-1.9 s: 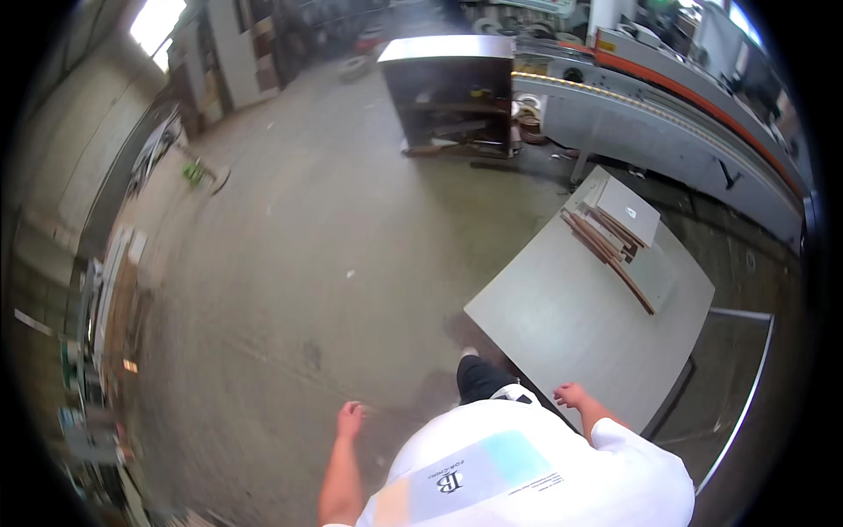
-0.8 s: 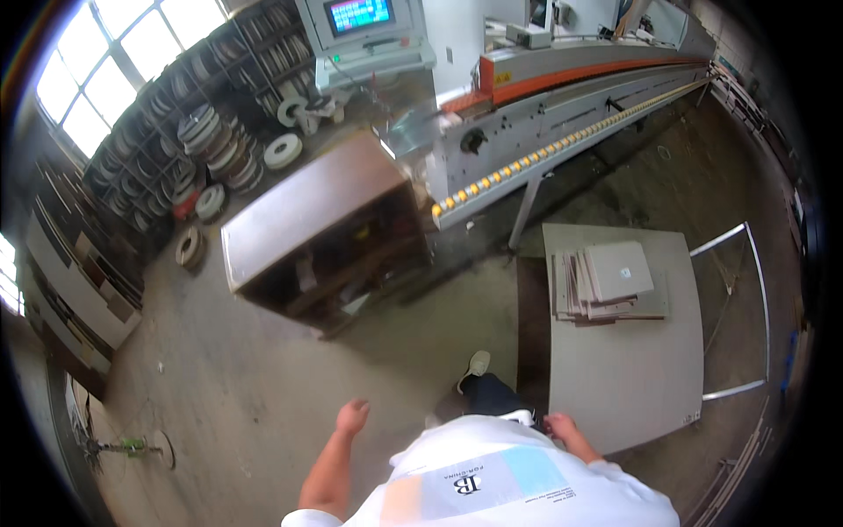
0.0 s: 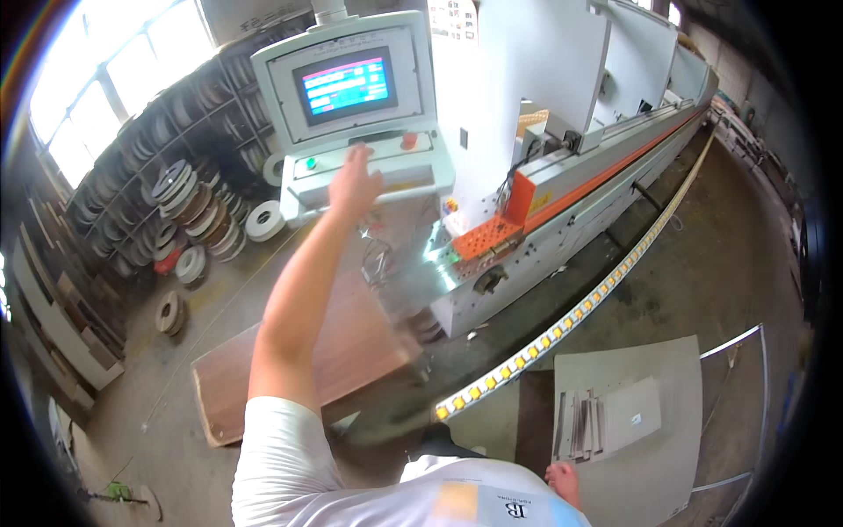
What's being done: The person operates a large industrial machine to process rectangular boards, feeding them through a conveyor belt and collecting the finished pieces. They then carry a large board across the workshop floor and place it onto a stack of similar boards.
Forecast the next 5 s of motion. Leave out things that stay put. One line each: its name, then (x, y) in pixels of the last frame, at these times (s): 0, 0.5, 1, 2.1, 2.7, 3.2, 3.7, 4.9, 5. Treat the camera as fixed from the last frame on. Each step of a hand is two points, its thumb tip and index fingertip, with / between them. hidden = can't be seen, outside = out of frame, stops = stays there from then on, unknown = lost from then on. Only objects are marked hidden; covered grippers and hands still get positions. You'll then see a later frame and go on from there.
grey rectangular board with label: (631, 415) (631, 415) (631, 415) (631, 415) (607, 364) (504, 304) (480, 278) (630, 237) (630, 237)
grey rectangular board with label: hidden hidden hidden hidden hidden (633, 402) (633, 402) (622, 420) (622, 420)
left hand: (377, 172)/(369, 151) (369, 116)/(363, 104) (514, 325)/(523, 315) (522, 366)/(523, 340) (584, 380)/(579, 389) (467, 346)/(467, 343) (457, 328)/(445, 317) (528, 344)/(516, 327) (528, 344)/(516, 328)
right hand: (552, 467)/(550, 467) (544, 473)/(542, 477) (550, 477)/(549, 479) (610, 451)/(600, 457) (579, 400)/(584, 391) (552, 397)/(551, 390) (563, 437)/(565, 436) (602, 445)/(602, 457) (601, 447)/(600, 457)

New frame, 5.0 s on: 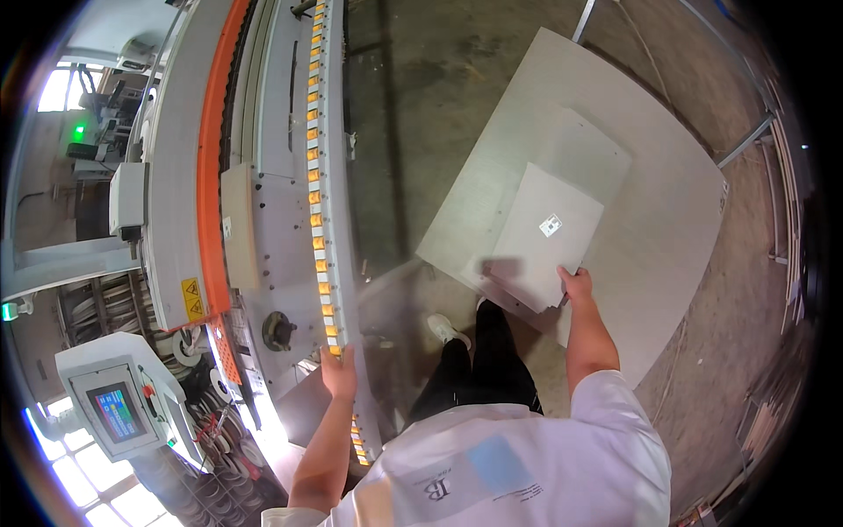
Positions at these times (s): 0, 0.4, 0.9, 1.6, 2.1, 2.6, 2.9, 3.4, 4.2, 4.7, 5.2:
grey rectangular board with label: (545, 236) (535, 297) (319, 397) (230, 448) (226, 421) (201, 442) (199, 405) (97, 374) stops
grey rectangular board with label: hidden (545, 223) (545, 223) (545, 223) (545, 223) (545, 223) (545, 223) (545, 223) (551, 260) (479, 293) (321, 353)
left hand: (348, 347)/(328, 345) (356, 350)/(333, 341) (387, 380)/(394, 363) (311, 402)/(313, 394) (302, 381)/(307, 373) (286, 387)/(295, 376) (277, 366)/(284, 356) (340, 338)/(334, 337) (350, 341)/(333, 342) (413, 373)/(412, 358) (351, 391)/(358, 382)
right hand: (558, 270)/(571, 272) (538, 307)/(538, 306) (418, 365)/(420, 342) (459, 364)/(462, 345) (483, 360)/(488, 344) (493, 360)/(498, 352) (501, 352)/(504, 345) (542, 293)/(549, 299) (558, 289)/(566, 298) (495, 325)/(494, 311) (412, 382)/(406, 363)

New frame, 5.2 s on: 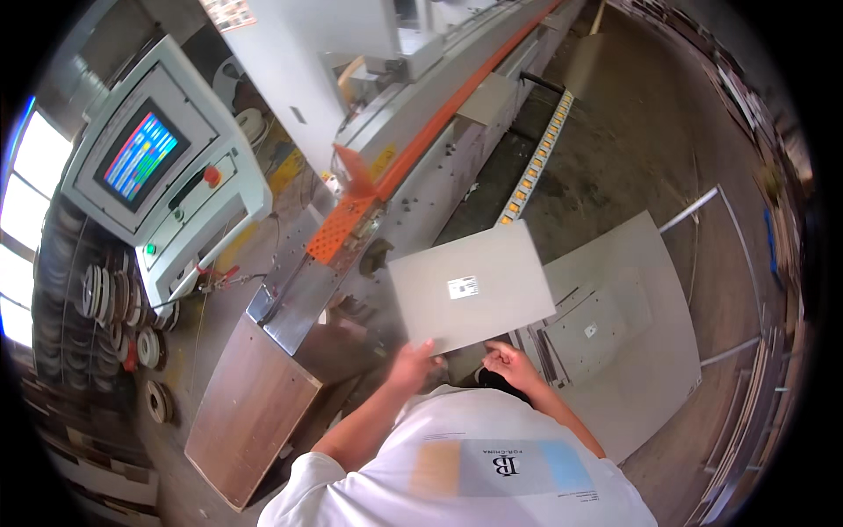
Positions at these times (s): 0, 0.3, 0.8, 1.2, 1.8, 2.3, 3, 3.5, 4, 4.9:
grey rectangular board with label: (470, 286) (375, 282) (339, 281) (345, 269) (389, 230) (485, 131) stops
grey drilled board with label: (586, 335) (586, 335) (586, 335) (586, 335) (586, 335) (586, 335) (585, 343) (574, 317) (443, 298) (364, 282)
left hand: (431, 342)/(436, 340) (367, 344)/(370, 339) (337, 326)/(340, 320) (333, 312)/(346, 311) (350, 271)/(363, 270) (444, 314)/(427, 303) (441, 316)/(425, 305) (495, 333)/(484, 318) (419, 339)/(419, 334) (367, 313)/(365, 310)
right hand: (489, 362)/(487, 347) (505, 371)/(507, 360) (516, 388)/(518, 379) (525, 390)/(528, 387) (527, 391)/(529, 391) (559, 374)/(561, 384) (551, 386)/(549, 389) (562, 382)/(558, 374) (505, 359)/(501, 354) (524, 383)/(526, 381)

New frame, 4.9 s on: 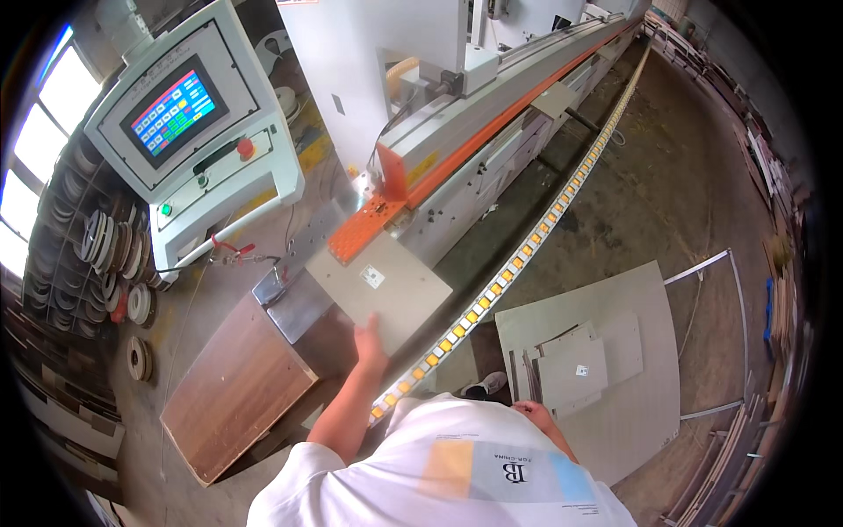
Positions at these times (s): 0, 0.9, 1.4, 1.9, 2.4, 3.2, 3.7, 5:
grey drilled board with label: (381, 286) (465, 238) (554, 173) (554, 173) (554, 173) (554, 173) (554, 173) hidden
grey rectangular board with label: (573, 370) (573, 370) (568, 374) (589, 363) (571, 318) (444, 341) (373, 289) (556, 128)
left hand: (374, 316)/(372, 312) (413, 259)/(419, 262) (465, 312)/(446, 296) (488, 323)/(486, 297) (531, 366)/(531, 362) (408, 385)/(410, 382) (358, 340)/(354, 331) (454, 312)/(443, 303)
right hand: (512, 409)/(513, 407) (525, 416)/(525, 418) (535, 404)/(531, 413) (564, 390)/(556, 390) (529, 383)/(527, 395) (534, 326)/(535, 336) (499, 390)/(502, 386) (515, 429)/(513, 431)

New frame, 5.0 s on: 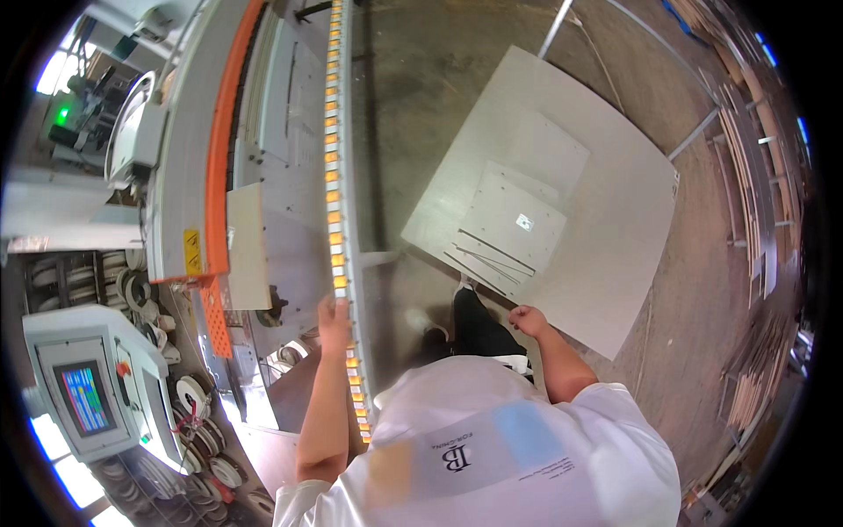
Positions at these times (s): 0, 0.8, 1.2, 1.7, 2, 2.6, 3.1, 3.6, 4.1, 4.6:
grey drilled board with label: (515, 224) (520, 227) (512, 227) (514, 240) (500, 242) (327, 319) (254, 385) (241, 346) (256, 255) (197, 105)
grey drilled board with label: hidden hidden hidden (518, 211) (518, 211) (518, 211) (518, 211) (518, 211) (518, 211) (515, 238)
left hand: (338, 301)/(330, 297) (347, 310)/(324, 305) (349, 310)/(325, 306) (354, 306)/(333, 303) (363, 306)/(337, 291) (367, 345)/(368, 328) (313, 375)/(321, 366) (288, 336)/(296, 329) (297, 290)/(307, 290) (343, 295)/(326, 298)
right hand: (510, 318)/(511, 318) (534, 261)/(548, 267) (540, 267)/(545, 275) (538, 289)/(535, 292) (516, 284)/(512, 284) (429, 338)/(420, 319) (456, 327)/(457, 313) (492, 315)/(496, 308) (508, 308)/(510, 310) (529, 269)/(540, 273)

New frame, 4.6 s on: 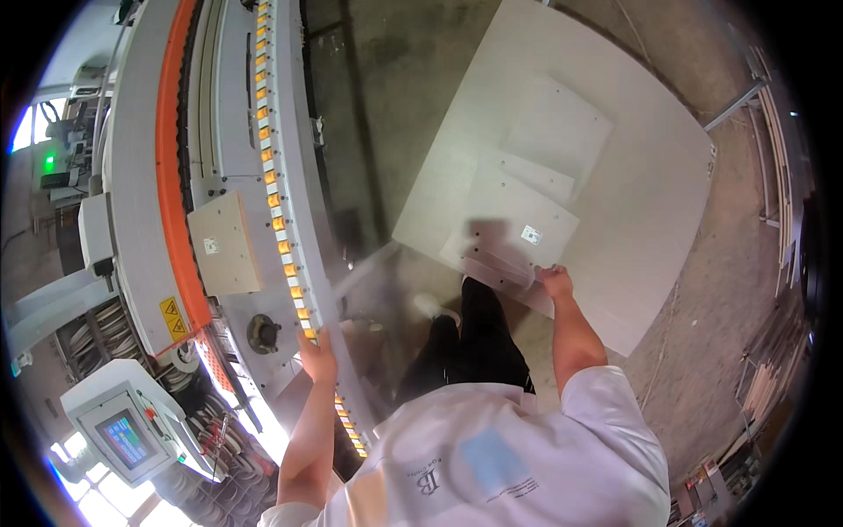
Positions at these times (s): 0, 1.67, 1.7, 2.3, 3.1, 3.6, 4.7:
grey drilled board with label: (523, 228) (340, 307) (333, 312) (289, 362) (255, 311) (231, 265) (231, 265)
left hand: (324, 330)/(309, 330) (354, 397)/(353, 376) (349, 398)/(347, 378) (314, 392)/(320, 381) (271, 340)/(278, 335) (326, 315)/(309, 312) (324, 329)/(306, 329)
right hand: (537, 269)/(551, 271) (406, 364)/(406, 345) (403, 367)/(404, 351) (444, 350)/(448, 338) (498, 325)/(499, 323) (522, 289)/(526, 293) (545, 261)/(552, 265)

